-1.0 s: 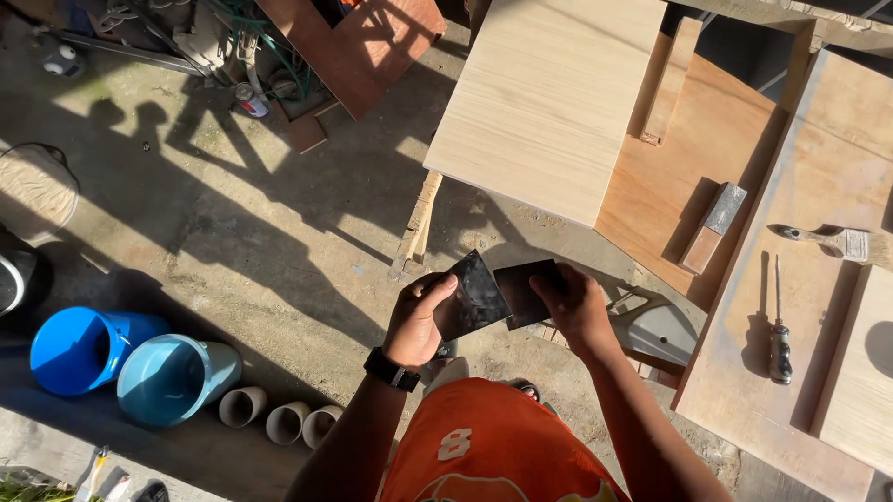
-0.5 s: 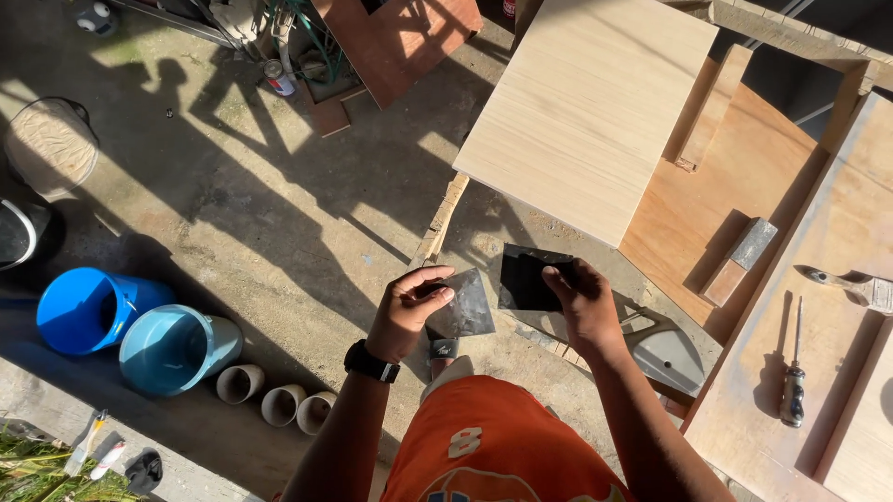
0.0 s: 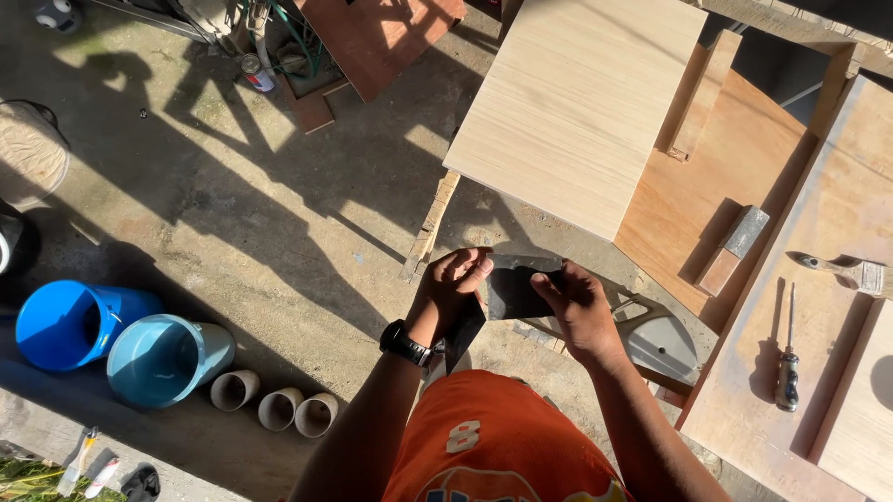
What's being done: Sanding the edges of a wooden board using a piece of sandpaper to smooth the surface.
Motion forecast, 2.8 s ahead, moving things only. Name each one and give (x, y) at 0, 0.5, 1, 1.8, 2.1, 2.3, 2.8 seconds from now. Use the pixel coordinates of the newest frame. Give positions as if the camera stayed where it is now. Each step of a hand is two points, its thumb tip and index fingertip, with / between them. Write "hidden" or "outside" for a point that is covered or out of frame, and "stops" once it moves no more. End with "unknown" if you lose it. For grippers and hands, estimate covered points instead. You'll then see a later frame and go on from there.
thin rectangular metal scraper: (463, 332) (496, 355) (480, 351) (511, 324) (517, 322) (498, 289) hidden
thin rectangular metal scraper: (523, 289) (565, 272) (560, 281) (511, 234) (513, 228) (481, 212) (580, 293)
left hand: (488, 264)/(488, 256) (542, 298)/(539, 306) (537, 305)/(537, 309) (494, 256)/(497, 260) (498, 252)/(498, 253) (472, 232)/(472, 233) (553, 301)/(567, 282)
right hand: (533, 276)/(547, 293) (580, 260)/(582, 268) (570, 290)/(578, 288) (521, 335)/(518, 328) (532, 324)/(528, 325) (528, 347)/(524, 355) (540, 362)/(544, 323)

